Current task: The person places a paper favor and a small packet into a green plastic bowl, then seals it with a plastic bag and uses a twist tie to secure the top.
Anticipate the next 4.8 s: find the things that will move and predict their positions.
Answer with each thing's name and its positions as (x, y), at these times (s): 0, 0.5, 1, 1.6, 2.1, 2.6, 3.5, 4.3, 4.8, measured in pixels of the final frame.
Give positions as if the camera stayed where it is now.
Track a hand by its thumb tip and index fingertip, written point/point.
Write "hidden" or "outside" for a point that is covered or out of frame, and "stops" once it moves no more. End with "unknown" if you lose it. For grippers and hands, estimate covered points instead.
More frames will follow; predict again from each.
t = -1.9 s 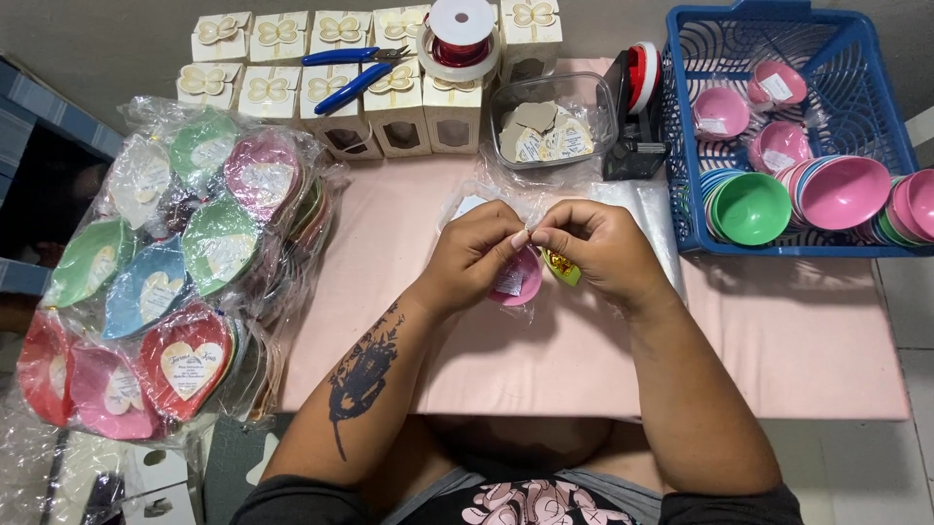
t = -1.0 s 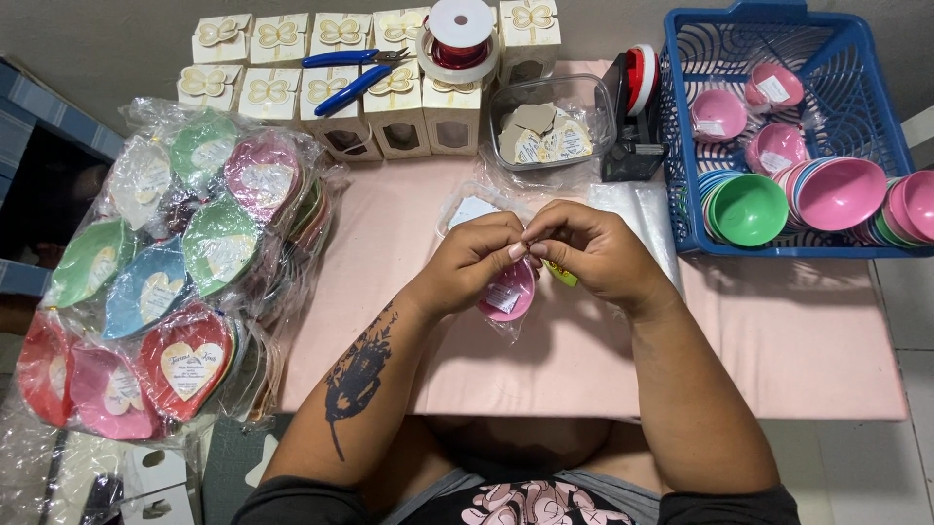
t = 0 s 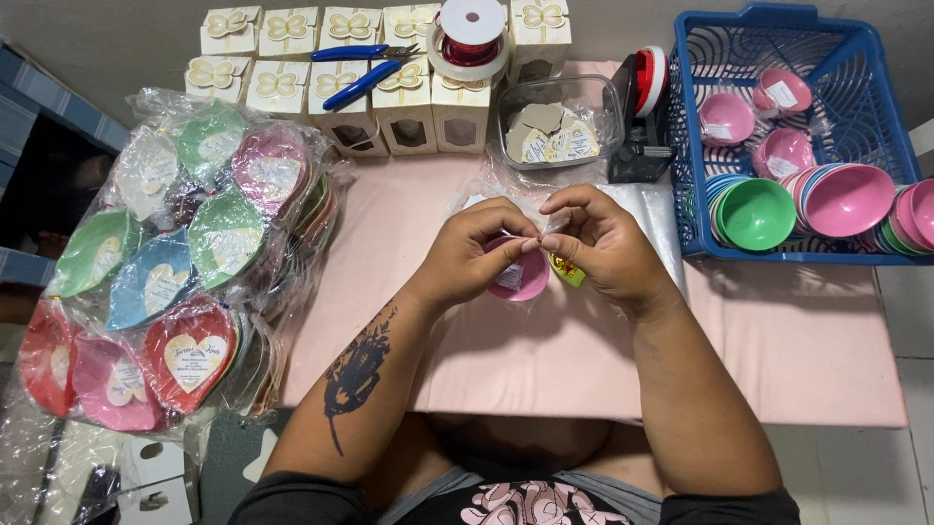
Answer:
left hand: (535, 244)/(535, 239) (536, 245)/(536, 238) (534, 248)/(536, 240) (534, 237)/(541, 226) (529, 234)/(533, 226) (530, 237)/(531, 230) (529, 254)/(525, 248) (522, 242)/(511, 240) (528, 247)/(520, 245)
right hand: (538, 239)/(543, 204) (543, 239)/(545, 206) (541, 245)/(541, 229) (545, 233)/(550, 221) (543, 232)/(551, 222) (538, 232)/(543, 224) (533, 237)/(533, 233) (532, 237)/(531, 230) (538, 235)/(535, 236)

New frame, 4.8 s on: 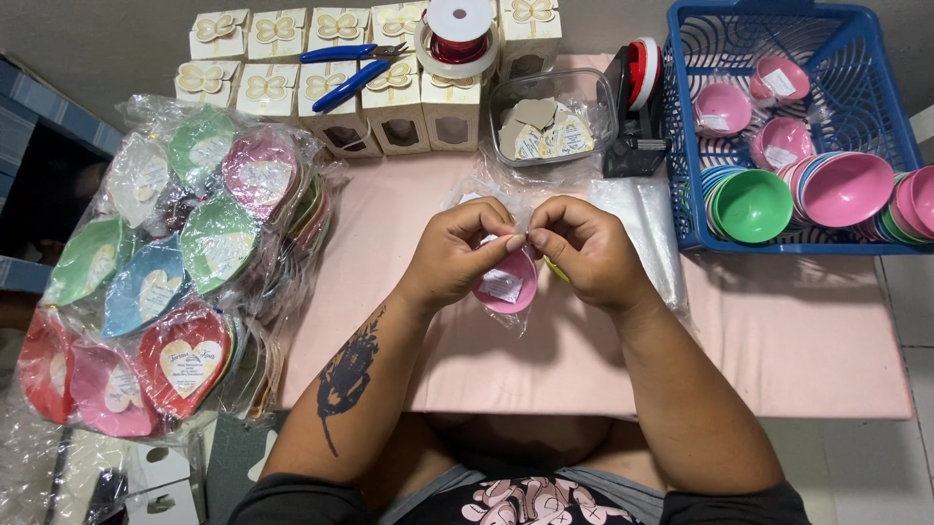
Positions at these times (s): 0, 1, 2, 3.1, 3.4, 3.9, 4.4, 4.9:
pink bowl in clear bag: (506, 283) (510, 271) (509, 270) (506, 268) (507, 270) (517, 249) stops
left hand: (522, 243)/(514, 242) (522, 231)/(522, 219) (520, 226)/(519, 217) (519, 225)/(519, 216) (517, 226)/(518, 218) (520, 220)/(519, 221) (526, 225)/(520, 221) (531, 222)/(522, 213)
right hand: (532, 232)/(530, 232) (532, 225)/(533, 222) (535, 221)/(538, 219) (534, 226)/(535, 225) (535, 220)/(531, 217) (537, 220)/(540, 202) (536, 216)/(541, 210) (540, 211)/(543, 209)

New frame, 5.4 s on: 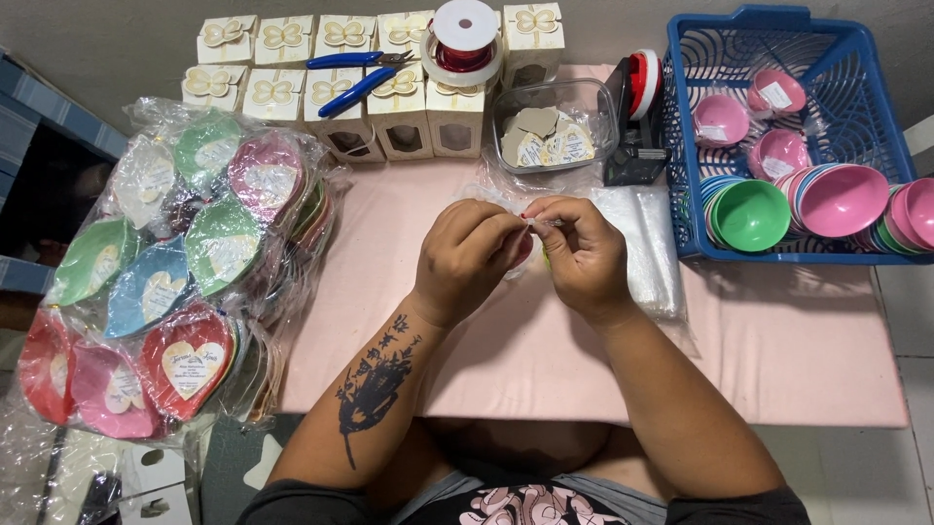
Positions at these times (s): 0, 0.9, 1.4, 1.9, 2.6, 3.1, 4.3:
pink bowl in clear bag: (518, 252) (513, 252) (516, 257) (517, 256) (503, 257) (502, 260) (487, 240)
left hand: (523, 224)/(521, 224) (524, 228)/(523, 213) (521, 230)/(519, 230) (527, 229)/(516, 239) (510, 220)/(510, 215) (513, 224)/(513, 221) (469, 206)/(485, 197)
right hand: (537, 217)/(540, 220) (538, 219)/(543, 223) (537, 222)/(543, 223) (537, 224)/(545, 224) (551, 217)/(553, 197) (534, 230)/(538, 226) (524, 223)/(524, 220)

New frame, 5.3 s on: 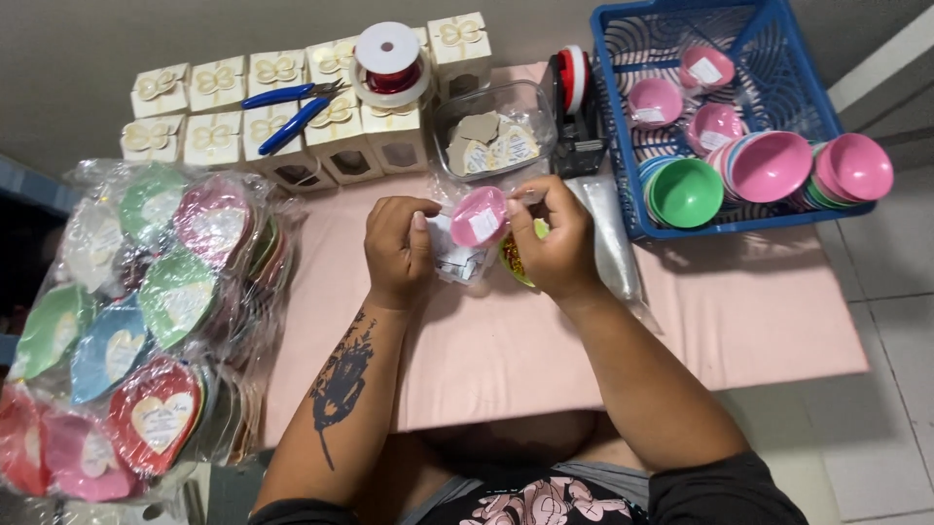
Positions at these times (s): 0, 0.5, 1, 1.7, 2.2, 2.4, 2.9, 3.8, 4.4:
pink bowl in clear bag: (479, 219) (636, 69) (667, 61) stops
left hand: (416, 217)/(439, 212) (429, 218)/(443, 219) (467, 248)/(471, 237) (574, 301)/(590, 281) (578, 304)/(590, 279) (587, 312)/(594, 285) (582, 296)/(579, 292) stops
right hand: (514, 199)/(517, 197) (668, 94)/(678, 82) (622, 325)/(616, 324) (621, 311)/(620, 289) (611, 306)/(605, 291) (607, 305)/(602, 283) (612, 299)/(593, 278) (612, 283)/(602, 264) (612, 281)/(603, 269)

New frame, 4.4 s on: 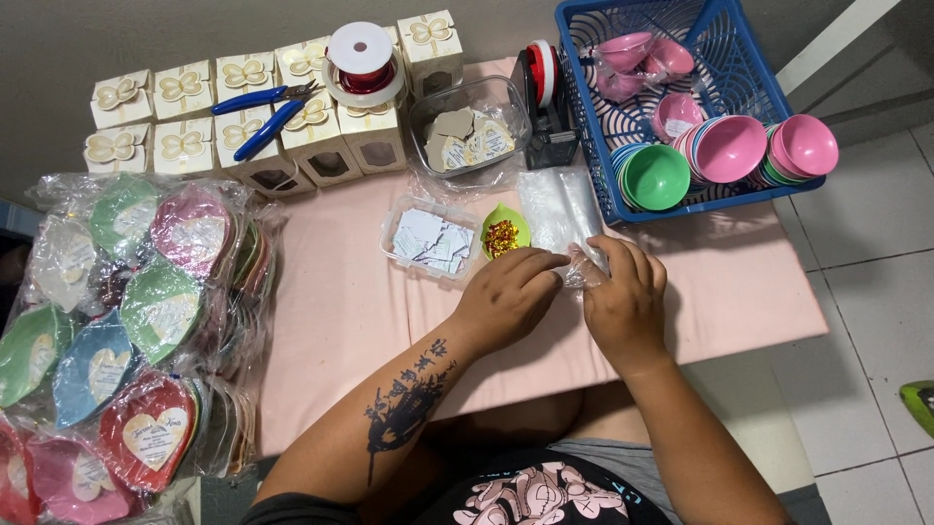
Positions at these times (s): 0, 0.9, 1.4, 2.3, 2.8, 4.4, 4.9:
clear plastic bag: hidden (578, 256) (579, 258) (593, 281) (643, 239) (466, 189) (464, 176)
left hand: (563, 279)/(553, 282) (566, 295)/(577, 286) (565, 311)/(591, 300) (573, 314)/(567, 278) (529, 327)/(559, 262) unknown
right hand: (587, 267)/(578, 256) (601, 273)/(603, 279) (602, 271)/(608, 278) (611, 309)/(613, 310) (670, 294)/(675, 283) (493, 201)/(486, 205) (496, 201)/(496, 164)

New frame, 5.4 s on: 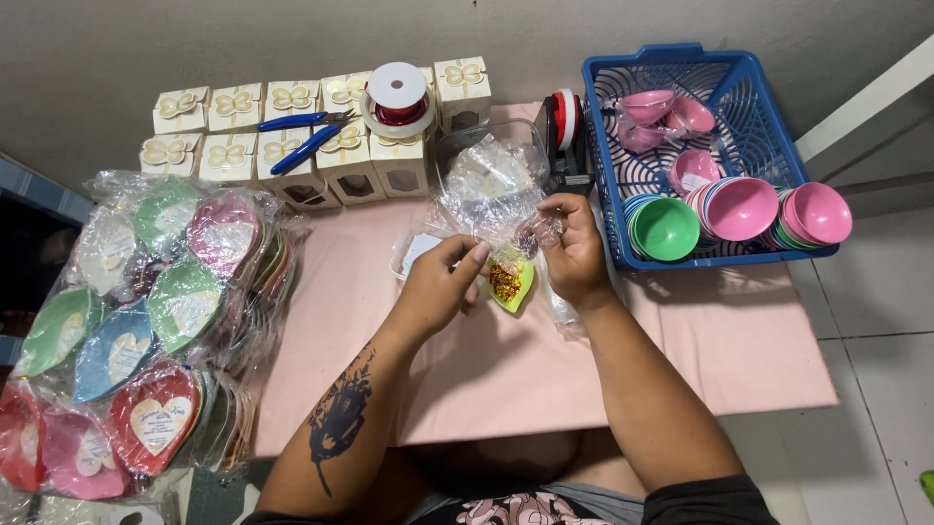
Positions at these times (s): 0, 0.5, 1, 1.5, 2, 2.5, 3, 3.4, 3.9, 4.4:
green plastic bowl: (665, 229) (665, 229) (675, 218) (673, 221) (666, 222) (526, 230) (480, 239) (491, 238) (476, 229) (490, 235)
clear plastic bag: (492, 197) (477, 216) (456, 217) (462, 217) (459, 218) (437, 209) (457, 214) (456, 221) (447, 208) (464, 214)
left hand: (485, 243)/(488, 262) (497, 257)/(497, 260) (485, 248)/(486, 255) (491, 251)/(488, 260) (484, 248)/(485, 257) (471, 239)/(474, 245) (477, 240)/(468, 207) (508, 258)/(488, 207) (472, 233)/(454, 192) (495, 254)/(468, 198)
right hand: (540, 221)/(543, 205) (548, 217)/(552, 210) (704, 223)/(719, 230) (696, 235)/(707, 246) (691, 234)/(694, 253) (565, 227)/(578, 246) (514, 230)/(520, 239) (521, 222)/(528, 223) (525, 233)/(515, 217) (534, 217)/(526, 222)

